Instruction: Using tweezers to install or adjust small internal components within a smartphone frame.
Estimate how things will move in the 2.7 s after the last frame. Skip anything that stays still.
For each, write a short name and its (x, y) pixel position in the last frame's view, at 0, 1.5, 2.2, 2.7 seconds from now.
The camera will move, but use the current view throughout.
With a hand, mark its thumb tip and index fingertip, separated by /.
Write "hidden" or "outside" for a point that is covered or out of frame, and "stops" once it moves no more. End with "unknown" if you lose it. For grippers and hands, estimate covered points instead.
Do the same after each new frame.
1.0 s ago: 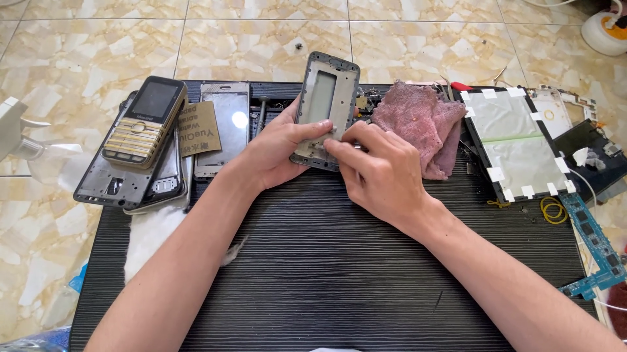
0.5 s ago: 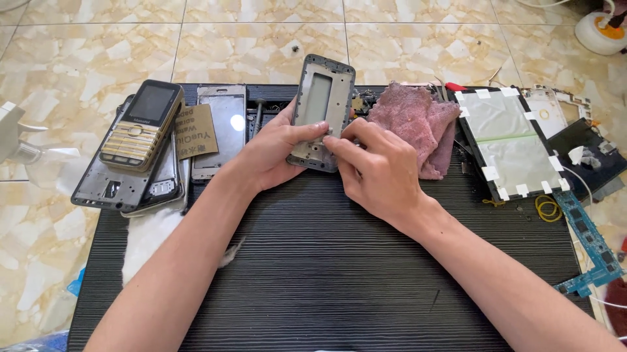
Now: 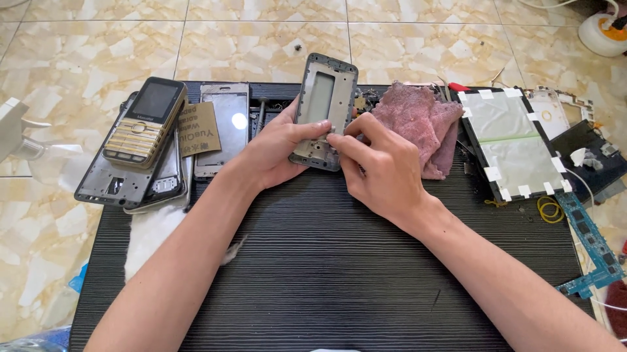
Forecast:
left hand: (332, 123)/(328, 82) (333, 123)/(330, 82) (332, 124)/(329, 82) (331, 122)/(337, 96)

